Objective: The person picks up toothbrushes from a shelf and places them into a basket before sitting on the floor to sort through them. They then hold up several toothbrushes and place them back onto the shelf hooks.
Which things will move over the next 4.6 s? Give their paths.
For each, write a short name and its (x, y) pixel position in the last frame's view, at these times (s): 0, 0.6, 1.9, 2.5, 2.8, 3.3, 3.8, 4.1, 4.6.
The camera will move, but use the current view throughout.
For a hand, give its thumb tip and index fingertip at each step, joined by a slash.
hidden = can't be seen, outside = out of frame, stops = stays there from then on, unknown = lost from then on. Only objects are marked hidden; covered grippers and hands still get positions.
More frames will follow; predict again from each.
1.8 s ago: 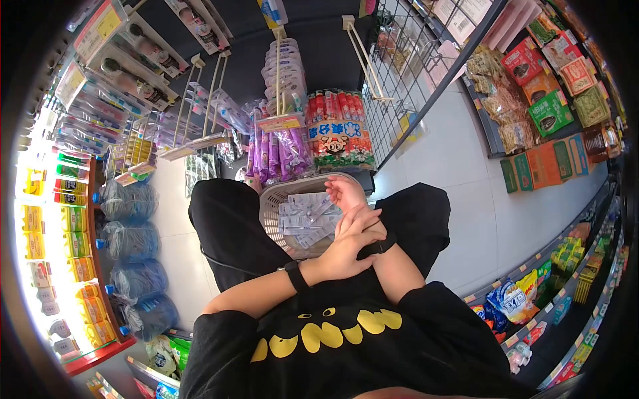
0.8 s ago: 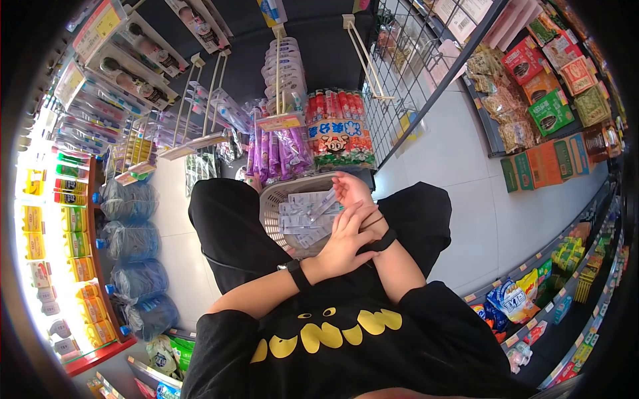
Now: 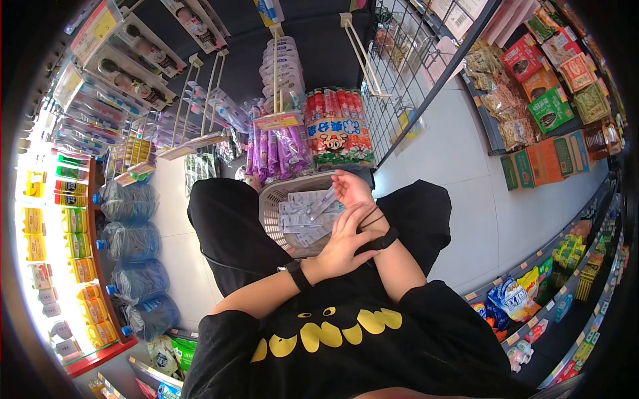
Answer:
purple packaged toothbrush: (321, 204) (322, 205) (322, 204) (322, 205) (322, 205) (322, 206) (330, 197) stops
left hand: (375, 253)/(380, 236) (374, 250)/(378, 229) (374, 250)/(378, 229) (375, 251)/(378, 229) (374, 250)/(379, 226) (374, 251)/(375, 230) (351, 258)/(356, 235) (311, 279)/(333, 240) unknown
right hand: (341, 176)/(337, 171) (341, 176)/(338, 171) (342, 177)/(338, 172) (342, 176)/(338, 172) (342, 176)/(339, 172) (341, 177)/(337, 173) (346, 186)/(345, 188) stops

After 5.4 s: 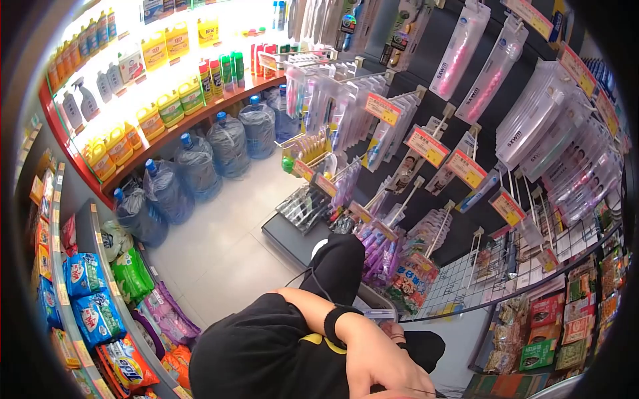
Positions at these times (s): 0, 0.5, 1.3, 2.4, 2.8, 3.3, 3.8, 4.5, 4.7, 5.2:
purple packaged toothbrush: (377, 314) (375, 314) (372, 315) (368, 328) (381, 312) (371, 310) (401, 283) (385, 274) (386, 278) (393, 303)
left hand: outside outside outside outside (430, 319)/(427, 325) (400, 260)/(402, 264) (403, 260)/(395, 253) (394, 271)/(393, 272) (396, 272)/(395, 273) (408, 299)/(406, 304)
right hand: (390, 321)/(386, 320) (391, 327)/(388, 326) (388, 325)/(382, 326) (389, 327)/(386, 327) (392, 313)/(391, 312) (384, 313)/(385, 306) (392, 305)/(399, 301) (359, 316)/(363, 304) (361, 320)/(362, 317) (360, 323)/(362, 321)

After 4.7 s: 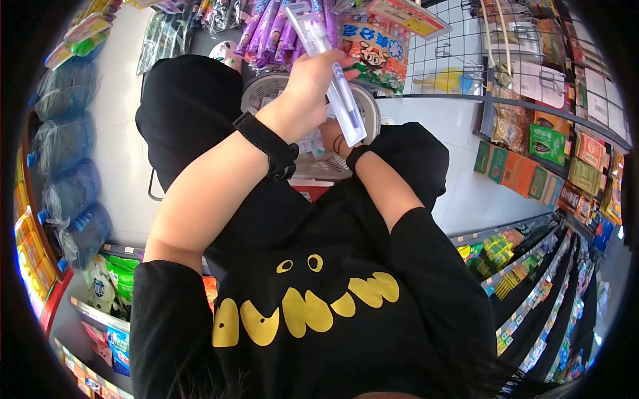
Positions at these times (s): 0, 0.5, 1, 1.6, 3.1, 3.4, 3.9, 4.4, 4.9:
purple packaged toothbrush: (327, 73) (368, 129) (401, 127) (475, 108) hidden (580, 119) (499, 170) hidden hidden
green packaged toothbrush: hidden hidden hidden (512, 156) (531, 142) (558, 169) (591, 186) (569, 174) (557, 187)
left hand: (343, 53)/(342, 54) (400, 116)/(397, 122) (410, 134)/(414, 144) (494, 87)/(485, 110) unknown
right hand: (324, 135)/(325, 129) (326, 141)/(327, 134) (335, 136)/(334, 130) (506, 194)/(510, 175) (507, 196)/(520, 168) (534, 208)/(548, 188) (560, 215)/(576, 201) (537, 219)/(554, 199) (530, 224)/(544, 209)

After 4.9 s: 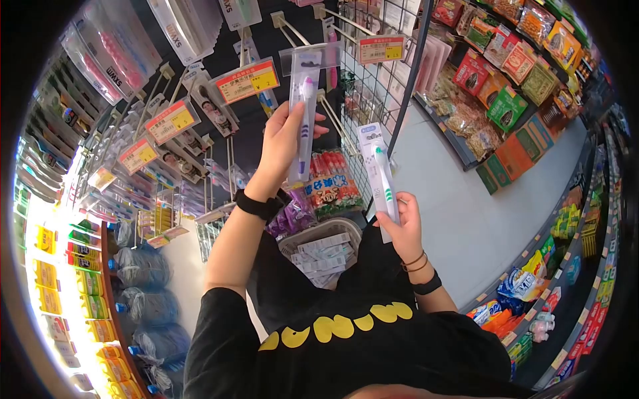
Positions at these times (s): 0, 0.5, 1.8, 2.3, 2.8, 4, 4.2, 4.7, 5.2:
purple packaged toothbrush: (303, 116) (313, 100) hidden (297, 79) (297, 79) (297, 79) (297, 79) (297, 79) hidden
green packaged toothbrush: (380, 182) (371, 180) (224, 256) (265, 234) (318, 238) (327, 107) (322, 102) (316, 89) (301, 80)
left hand: (301, 105)/(313, 109) (309, 85)/(322, 91) (208, 245)/(221, 240) (260, 226)/(271, 226) (320, 239)/(325, 232) (305, 256)/(309, 243) (307, 256)/(309, 243) (300, 264)/(297, 240) (288, 270)/(286, 250)
right hand: (381, 214)/(393, 197) (374, 214)/(385, 194) (416, 268)/(393, 263) (481, 349)/(461, 334) (321, 238)/(316, 226) (324, 104)/(327, 88) (319, 97)/(322, 82) (306, 75)/(310, 67) (312, 45)/(334, 39)

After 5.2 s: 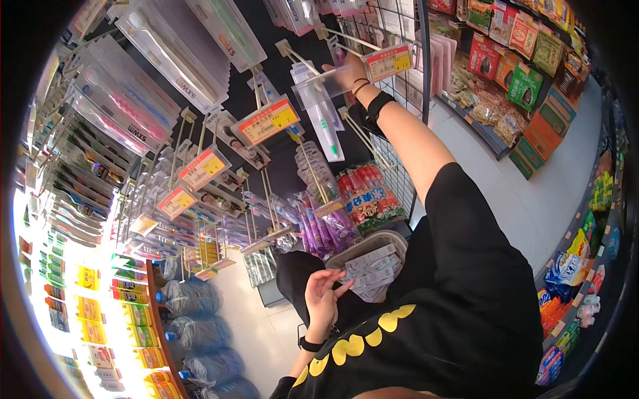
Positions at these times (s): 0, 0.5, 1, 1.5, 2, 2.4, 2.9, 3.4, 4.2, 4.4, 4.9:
pink packaged toothbrush: (340, 62) (340, 69) (348, 107) (353, 248) (360, 278) hidden hidden hidden hidden hidden hidden
left hand: (335, 291)/(331, 272) (341, 283)/(341, 276) (343, 287)/(342, 281) (310, 294)/(299, 282) (300, 311)/(294, 302) (313, 304)/(310, 298) (312, 304)/(309, 298) (309, 305)/(308, 297) (304, 308)/(302, 302) (303, 309)/(301, 303) (306, 298)/(306, 289)
right hand: (323, 68)/(342, 56) (338, 61)/(337, 54) (333, 91)/(342, 81) (359, 251)/(352, 242) (362, 284)/(363, 277) (375, 269)/(376, 266) (378, 268)/(377, 265) (376, 283)/(375, 284) (373, 279)/(371, 276) (374, 280)/(372, 278) (350, 272)/(349, 266)

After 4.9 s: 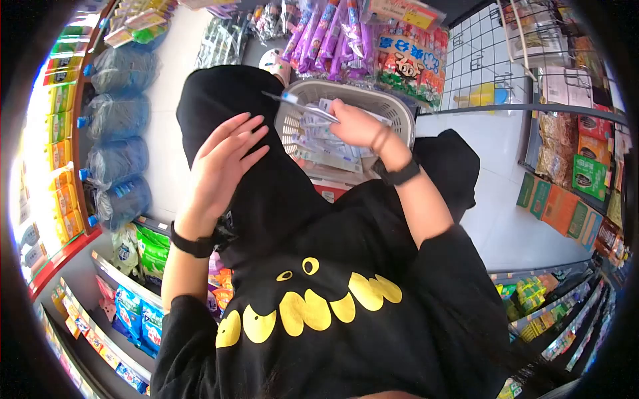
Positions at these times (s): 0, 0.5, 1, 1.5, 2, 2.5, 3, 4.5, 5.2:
blue packaged toothbrush: (308, 108) (260, 106) (270, 91) (276, 89) (380, 141) hidden hidden hidden hidden
green packaged toothbrush: hidden hidden (347, 132) (340, 129) (329, 98) (492, 166) (475, 195) (471, 199) (569, 167)
left hand: (237, 135)/(249, 114) (263, 88)/(280, 76) (263, 79)/(282, 72) (276, 84)/(290, 80) (366, 130)/(381, 130) unknown
right hand: (333, 124)/(336, 113) (347, 102)/(340, 95) (345, 135)/(355, 135) (345, 133)/(351, 124) (333, 125)/(331, 107) (491, 164)/(501, 143) (483, 192)/(487, 173) (473, 199)/(478, 178) (574, 173)/(572, 145)

